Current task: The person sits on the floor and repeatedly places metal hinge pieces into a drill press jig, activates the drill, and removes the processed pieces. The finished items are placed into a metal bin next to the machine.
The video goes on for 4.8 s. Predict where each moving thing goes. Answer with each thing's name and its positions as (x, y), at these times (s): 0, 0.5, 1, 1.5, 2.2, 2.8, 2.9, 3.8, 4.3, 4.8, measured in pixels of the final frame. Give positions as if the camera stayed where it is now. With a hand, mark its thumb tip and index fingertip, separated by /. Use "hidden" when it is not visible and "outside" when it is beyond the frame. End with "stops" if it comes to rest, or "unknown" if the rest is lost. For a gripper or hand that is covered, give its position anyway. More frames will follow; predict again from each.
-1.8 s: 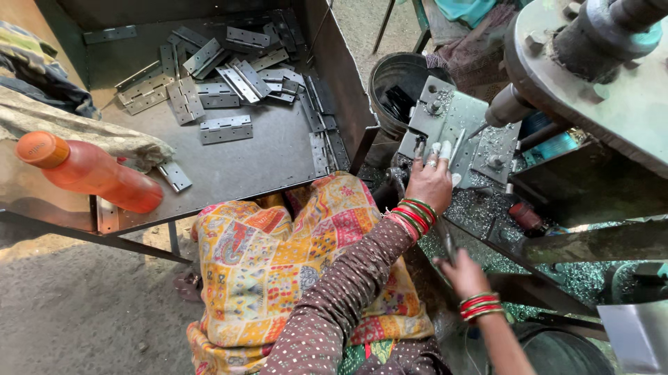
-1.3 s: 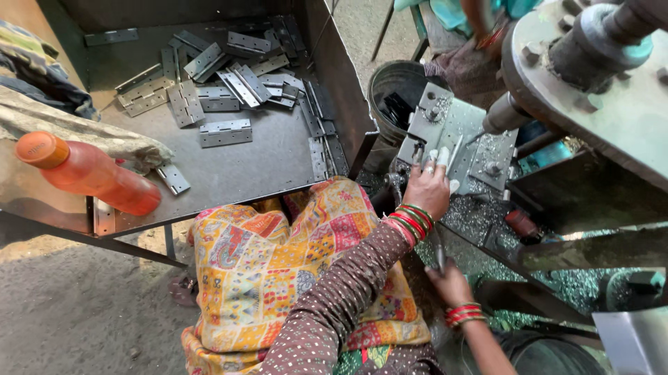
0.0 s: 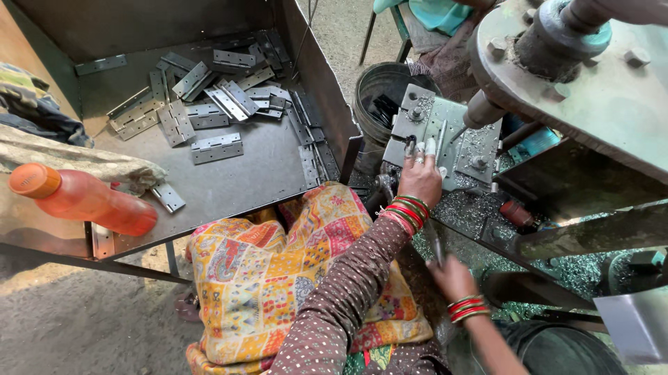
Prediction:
steel butt hinge: (438, 147) (439, 151) (439, 149) (441, 153) (442, 145) (437, 142) (437, 140) (445, 134) (448, 118) (431, 156)
left hand: (433, 172)/(428, 161) (436, 176)/(431, 165) (437, 176)/(431, 164) (438, 180)/(432, 161) (434, 176)/(430, 165) (433, 166)/(427, 155) (435, 166)/(427, 156) (439, 160)/(436, 154) (436, 148)/(434, 148) (432, 194)/(428, 185)

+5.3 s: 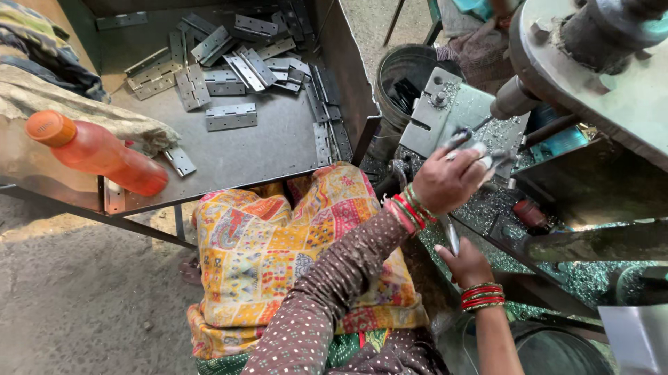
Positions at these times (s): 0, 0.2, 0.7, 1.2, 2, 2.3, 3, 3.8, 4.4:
metal drill press lever: (448, 227) (446, 226) (449, 228) (437, 237) (446, 233) (447, 233) (447, 228) (441, 234) (449, 223)
steel butt hinge: (475, 154) (447, 146) (455, 154) (453, 146) (454, 146) (458, 146) (459, 131) (465, 119) (469, 108)
left hand: (483, 172)/(482, 168) (462, 161)/(467, 147) (456, 176)/(448, 160) (452, 170)/(447, 161) (450, 167)/(445, 158) (453, 167)/(447, 159) (450, 159)/(447, 147) (448, 153)/(447, 148) (452, 148)/(448, 149)

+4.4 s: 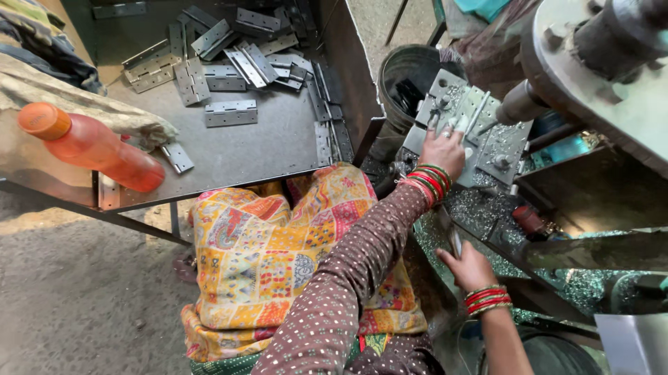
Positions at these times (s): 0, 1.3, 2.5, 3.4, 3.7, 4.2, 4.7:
metal drill press lever: (450, 229) (442, 238) (447, 241) (449, 236) (437, 241) (452, 235) (453, 235)
steel butt hinge: (475, 115) (473, 116) (469, 123) (468, 126) (467, 125) (471, 127) (473, 124)
right hand: (443, 256)/(461, 262) (428, 259)/(447, 264) (437, 262)/(457, 266) (439, 258)/(458, 262) (429, 262)/(447, 265) (439, 255)/(460, 261) (442, 252)/(463, 260)

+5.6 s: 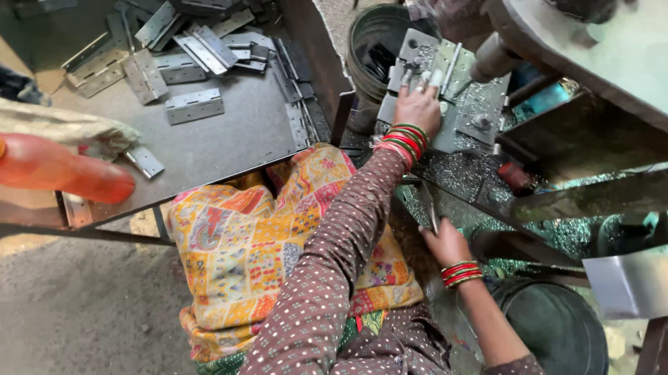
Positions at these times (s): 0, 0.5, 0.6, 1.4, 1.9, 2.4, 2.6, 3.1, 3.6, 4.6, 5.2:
metal drill press lever: (430, 208) (426, 194) (428, 188) (434, 188) (426, 180) (432, 192) (431, 194) (435, 195) (416, 209) (419, 205) (419, 213)
steel butt hinge: (450, 71) (440, 71) (440, 71) (440, 71) (440, 71) (440, 71) (440, 71) (449, 66) (446, 60) (454, 37) hidden
steel butt hinge: (213, 47) (213, 47) (213, 47) (227, 62) (269, 94) (416, 116) (418, 115) (432, 120) (433, 112) (437, 88) (435, 100)
left hand: (433, 107)/(432, 105) (327, 138)/(316, 127) (275, 132)/(255, 118) (228, 63)/(227, 55) (259, 110)/(259, 94) (403, 144)/(422, 128) (403, 150)/(414, 137) (429, 149)/(424, 134) (426, 140)/(423, 129) (433, 118)/(426, 105) (426, 131)/(422, 120)
right hand: (423, 230)/(440, 232) (427, 227)/(443, 234) (427, 219)/(448, 226) (429, 215)/(443, 220) (424, 205)/(444, 209) (425, 212)/(445, 215) (423, 215)/(444, 218) (424, 214)/(448, 216) (410, 226)/(426, 224) (411, 221)/(426, 223) (409, 227)/(426, 227)

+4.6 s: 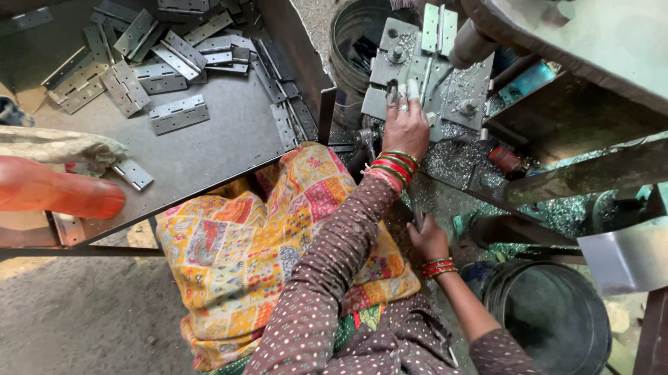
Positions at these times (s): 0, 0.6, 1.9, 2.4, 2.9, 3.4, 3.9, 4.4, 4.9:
steel butt hinge: (425, 84) (424, 97) (423, 92) (454, 135) (411, 119) (425, 122) (425, 107) (426, 111) (427, 97)
left hand: (423, 116)/(415, 103) (417, 130)/(412, 119) (419, 131)/(413, 130) (453, 150)/(449, 147) (413, 142)/(400, 124) (421, 143)/(417, 132) (430, 127)/(418, 110) (424, 132)/(417, 114) (424, 120)/(419, 102)
right hand: (408, 221)/(424, 222) (406, 228)/(424, 226) (419, 221)/(438, 222) (417, 219)/(436, 221) (418, 222)/(438, 224) (416, 221)/(439, 223) (412, 223)/(428, 229) (415, 225)/(432, 226) (422, 219)/(436, 220)

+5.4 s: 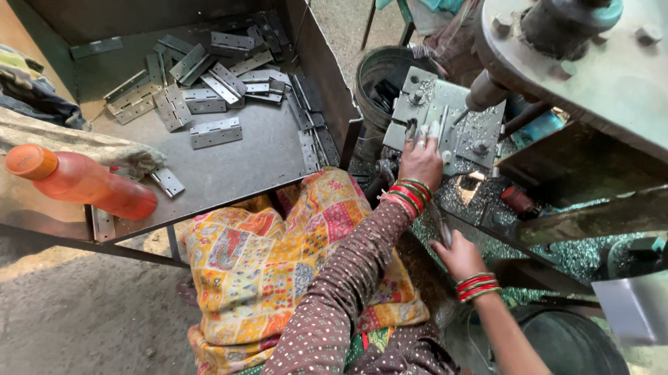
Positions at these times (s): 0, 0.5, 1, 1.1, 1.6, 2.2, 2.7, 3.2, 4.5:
metal drill press lever: (439, 222) (440, 214) (423, 233) (426, 231) (426, 235) (436, 228) (423, 230) (425, 210) (428, 200)
steel butt hinge: (440, 129) (437, 125) (435, 125) (438, 126) (440, 129) (443, 114) (439, 101) (435, 96) (435, 96)
dark steel butt hinge: (305, 101) (305, 101) (305, 101) (305, 101) (305, 101) (305, 101) (305, 101) (305, 101) (357, 109)
left hand: (433, 155)/(429, 151) (431, 149)/(428, 141) (430, 149)/(424, 145) (430, 148)/(423, 147) (429, 159)/(426, 151) (432, 147)/(431, 145) (427, 138)/(422, 137) (307, 137)/(291, 131) (331, 129)/(316, 116)
right hand: (431, 242)/(451, 245) (429, 235)/(453, 235) (417, 251)/(435, 247) (417, 252)/(436, 246) (413, 254)/(430, 252) (424, 249)/(443, 245) (414, 251)/(431, 247) (422, 239)/(439, 242) (424, 226)/(444, 228)

